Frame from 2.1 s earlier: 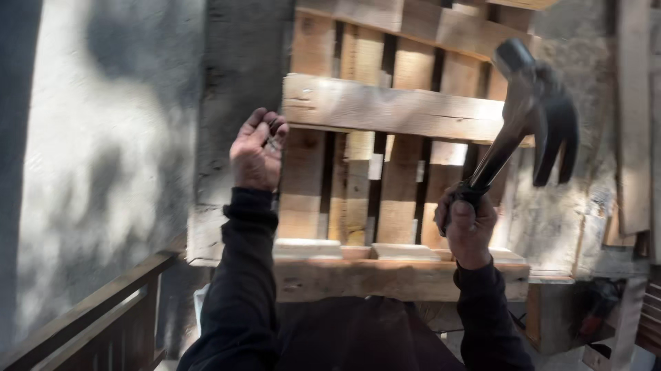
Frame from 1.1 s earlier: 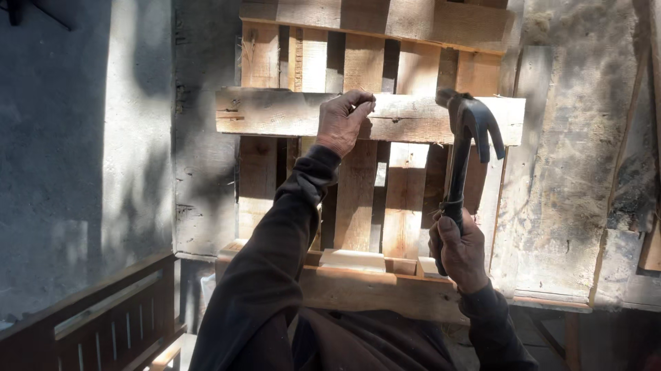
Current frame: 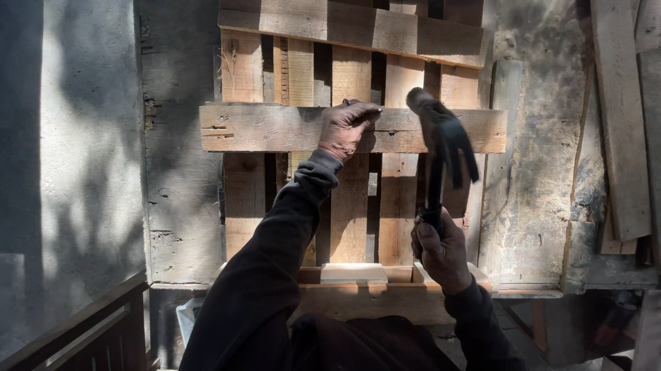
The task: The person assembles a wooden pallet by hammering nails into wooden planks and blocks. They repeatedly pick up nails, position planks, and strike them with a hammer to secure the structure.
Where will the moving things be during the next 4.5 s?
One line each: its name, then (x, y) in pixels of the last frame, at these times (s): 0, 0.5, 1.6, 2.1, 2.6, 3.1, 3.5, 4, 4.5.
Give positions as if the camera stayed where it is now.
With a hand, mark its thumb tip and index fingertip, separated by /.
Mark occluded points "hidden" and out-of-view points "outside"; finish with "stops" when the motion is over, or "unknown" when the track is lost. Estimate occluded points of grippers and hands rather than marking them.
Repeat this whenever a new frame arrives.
claw hammer: (438, 170) (428, 163) (554, 110) (424, 148) (425, 172) (414, 154) (465, 121) (442, 116) (402, 143)
left hand: (383, 112)/(385, 100) (305, 44)/(301, 39) (316, 45)/(317, 47) (306, 34)/(296, 20) (354, 110)/(352, 103) (346, 101)/(348, 86) (275, 70)/(260, 55) (268, 62)/(253, 49) (271, 64)/(264, 56)
right hand: (421, 226)/(417, 228) (432, 214)/(428, 222) (518, 185)/(501, 197) (427, 197)/(421, 200) (423, 213)/(419, 221) (419, 215)/(411, 214) (460, 192)/(449, 206) (444, 191)/(441, 197) (408, 192)/(414, 200)

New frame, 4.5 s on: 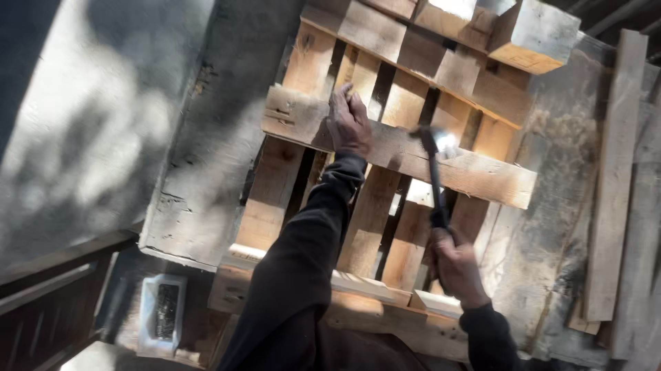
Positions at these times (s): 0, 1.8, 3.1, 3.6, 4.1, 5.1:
claw hammer: (436, 185) hidden (523, 274) stops
wooden pallet: (393, 165) (382, 165) (248, 190) (281, 216) (348, 291) (374, 224)
left hand: (352, 81)/(346, 71) (301, 290)/(306, 281) (223, 238)/(192, 223) (232, 221)/(205, 229) (324, 272)/(297, 256) unknown

